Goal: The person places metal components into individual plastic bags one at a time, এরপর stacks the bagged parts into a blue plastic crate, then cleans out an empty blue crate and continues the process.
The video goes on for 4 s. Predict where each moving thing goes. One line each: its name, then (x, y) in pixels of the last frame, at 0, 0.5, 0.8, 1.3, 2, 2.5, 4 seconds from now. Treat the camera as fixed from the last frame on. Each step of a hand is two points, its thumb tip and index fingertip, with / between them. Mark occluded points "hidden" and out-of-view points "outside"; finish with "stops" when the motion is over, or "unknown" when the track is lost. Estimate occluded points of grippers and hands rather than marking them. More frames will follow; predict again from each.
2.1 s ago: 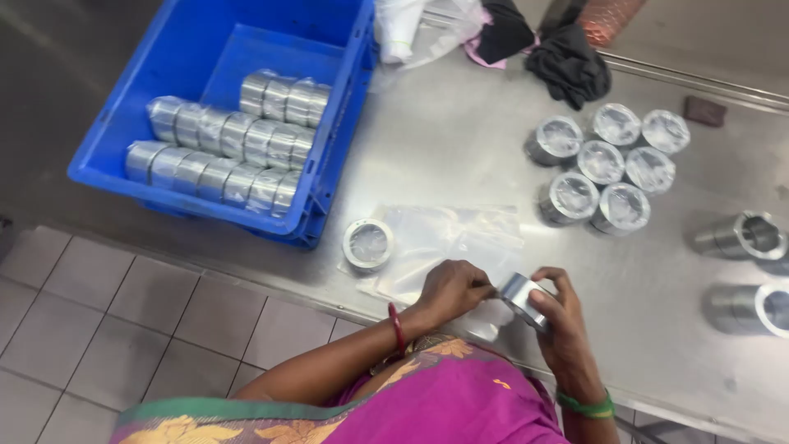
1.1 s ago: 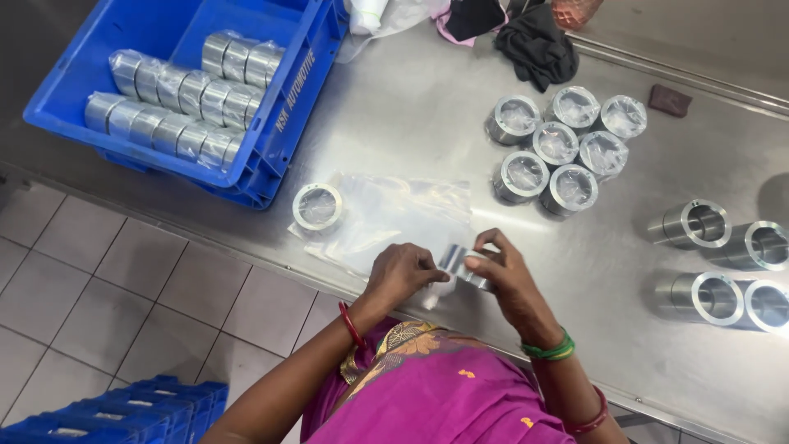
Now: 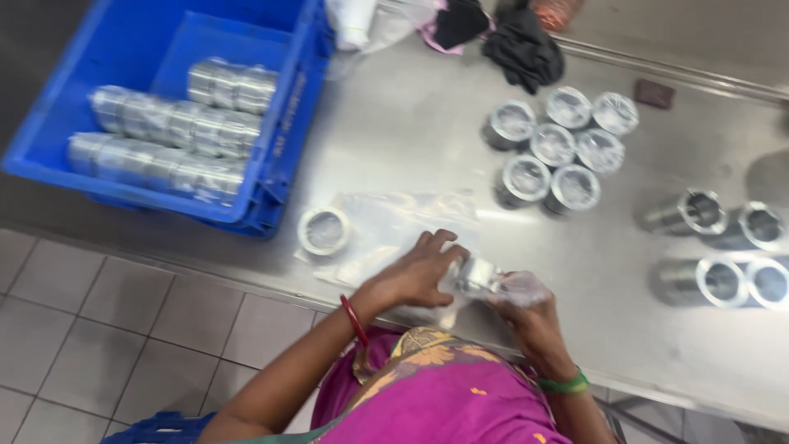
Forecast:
steel ring: (476, 277) (562, 284) (570, 286) hidden hidden hidden hidden
clear plastic bag: (499, 286) (562, 284) (570, 286) hidden hidden hidden hidden
bagged steel ring: (523, 180) (523, 180) (532, 177) (521, 185) (524, 239) (526, 279) (160, 49)
bagged steel ring: (572, 190) (572, 190) (572, 190) (565, 186) (568, 246) (593, 264) (173, 48)
left hand: (452, 301)/(465, 253) (583, 297)/(546, 280) (553, 217)/(547, 182) (528, 215)/(521, 164) (535, 327)/(542, 271) (534, 314)/(516, 260) (153, 69)/(160, 25)
right hand: (492, 300)/(496, 286) (541, 306)/(560, 280) (570, 266)/(575, 255) (528, 212)/(557, 163) (562, 276)/(553, 221) (585, 285)/(579, 245) (193, 95)/(175, 9)

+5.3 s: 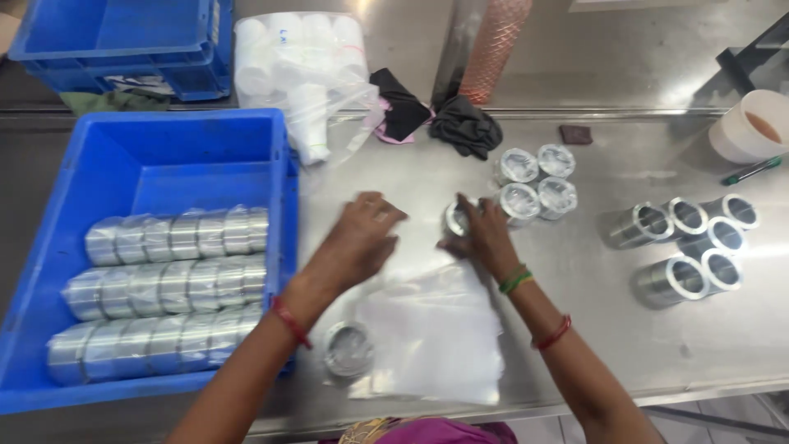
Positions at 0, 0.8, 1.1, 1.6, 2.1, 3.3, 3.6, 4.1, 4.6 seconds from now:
bagged steel ring: (459, 220) (459, 237) (457, 244) (455, 249) (432, 254) (439, 249) (445, 245) (273, 184) (257, 205)
bagged steel ring: (519, 202) (491, 231) (478, 238) (474, 245) (450, 250) (462, 245) (459, 244) (281, 181) (263, 200)
bagged steel ring: (555, 197) (555, 197) (555, 197) (555, 197) (562, 215) (483, 244) (471, 243) (294, 176) (280, 196)
bagged steel ring: (517, 168) (517, 168) (517, 168) (517, 168) (517, 168) (494, 245) (481, 239) (316, 168) (306, 195)
left hand: (393, 244)/(403, 220) (469, 264)/(458, 218) (476, 283)/(466, 219) (471, 284)/(455, 214) (456, 285)/(438, 232) (466, 277)/(460, 214) (446, 266)/(448, 222) (274, 210)/(270, 142) (285, 224)/(294, 175)
right hand: (440, 247)/(459, 196) (489, 226)/(482, 211) (475, 231)/(471, 208) (473, 233)/(461, 224) (527, 229)/(551, 203) (484, 278)/(476, 213) (474, 269)/(470, 219) (305, 205)/(288, 143) (281, 207)/(280, 176)

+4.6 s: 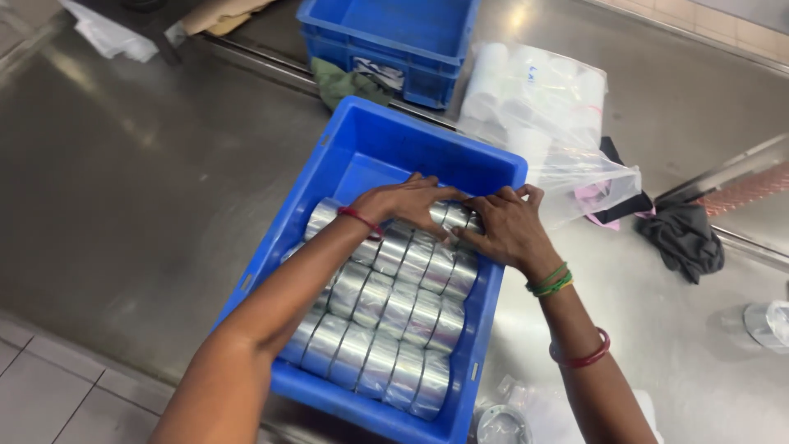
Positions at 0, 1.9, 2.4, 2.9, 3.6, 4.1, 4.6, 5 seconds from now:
bagged steel ring: (422, 215) (387, 197) hidden hidden hidden hidden hidden hidden
bagged steel ring: (439, 218) (405, 206) hidden hidden hidden hidden hidden hidden
bagged steel ring: (457, 222) (422, 215) hidden hidden hidden hidden hidden hidden
bagged steel ring: (475, 227) (440, 223) hidden hidden hidden hidden hidden hidden
bagged steel ring: (769, 324) (368, 158) (366, 179) hidden hidden hidden hidden hidden
steel ring: outside outside outside outside (776, 436) (779, 429) (719, 355) (719, 355)
steel ring: outside outside outside outside outside outside (762, 349) (762, 349)
steel ring: outside outside outside outside outside outside (743, 416) (743, 416)
left hand: (446, 249)/(465, 199) (370, 159)/(369, 133) (374, 182)/(355, 169) (524, 322)/(530, 319) outside outside outside outside

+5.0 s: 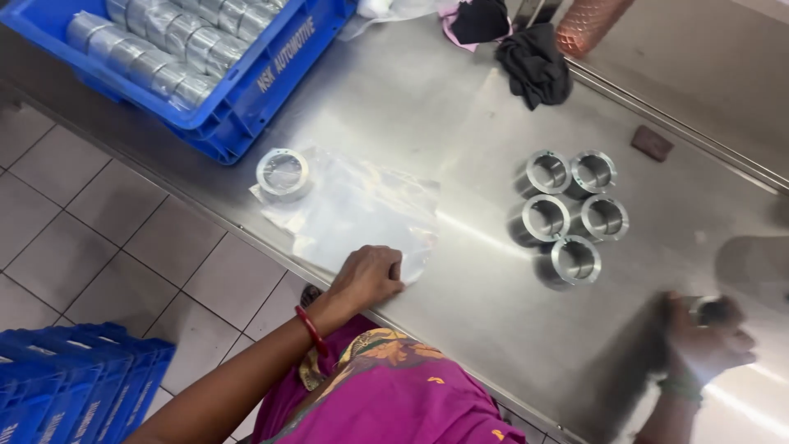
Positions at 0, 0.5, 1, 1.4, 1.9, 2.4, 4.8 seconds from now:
steel ring: (708, 313) (425, 286) (414, 266) (405, 249) (443, 239) (452, 211) hidden
clear plastic bag: (382, 241) (375, 258) (369, 244) (427, 248) (443, 242) (448, 202) hidden
left hand: (398, 284)/(391, 280) (407, 271)/(403, 275) (423, 254)/(418, 253) (391, 279)/(409, 233) (449, 265)/(433, 240) (382, 259)/(400, 249) unknown
right hand: (673, 309)/(722, 312) (433, 288)/(457, 261) (408, 271)/(439, 250) (442, 272)/(446, 258) (442, 280)/(460, 252) (457, 218)/(479, 202) unknown

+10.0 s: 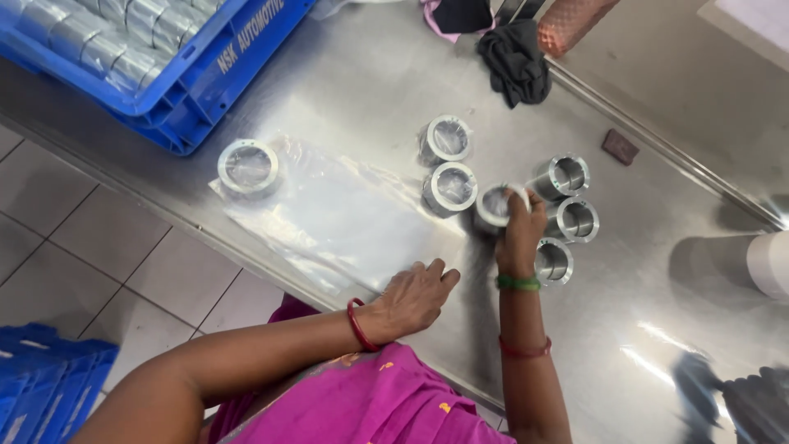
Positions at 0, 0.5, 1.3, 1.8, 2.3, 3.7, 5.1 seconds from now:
steel ring: (499, 206) (511, 156) stops
steel ring: (551, 261) (534, 264) (441, 281) (451, 268) (461, 256) (502, 208) (502, 208)
steel ring: (573, 220) (573, 220) (573, 220) (573, 220) (573, 220) (468, 290) (490, 290)
clear plastic bag: (499, 206) (511, 156) stops
clear plastic bag: hidden (404, 229) (416, 294) (457, 278) (461, 267) (502, 208) (502, 208)
clear plastic bag: hidden hidden hidden hidden hidden (422, 286) (488, 290)
left hand: (431, 304)/(443, 281) (437, 265)/(427, 258) (417, 272)/(411, 279) (483, 259)/(473, 258) (451, 269)/(452, 239) (425, 275)/(419, 281) (491, 328)/(481, 289)
right hand: (515, 191)/(520, 186) (512, 274)/(549, 249) (446, 272)/(460, 266) (455, 267)/(463, 263) (468, 283)/(467, 275) (465, 289)/(482, 255) (461, 305)/(494, 280)

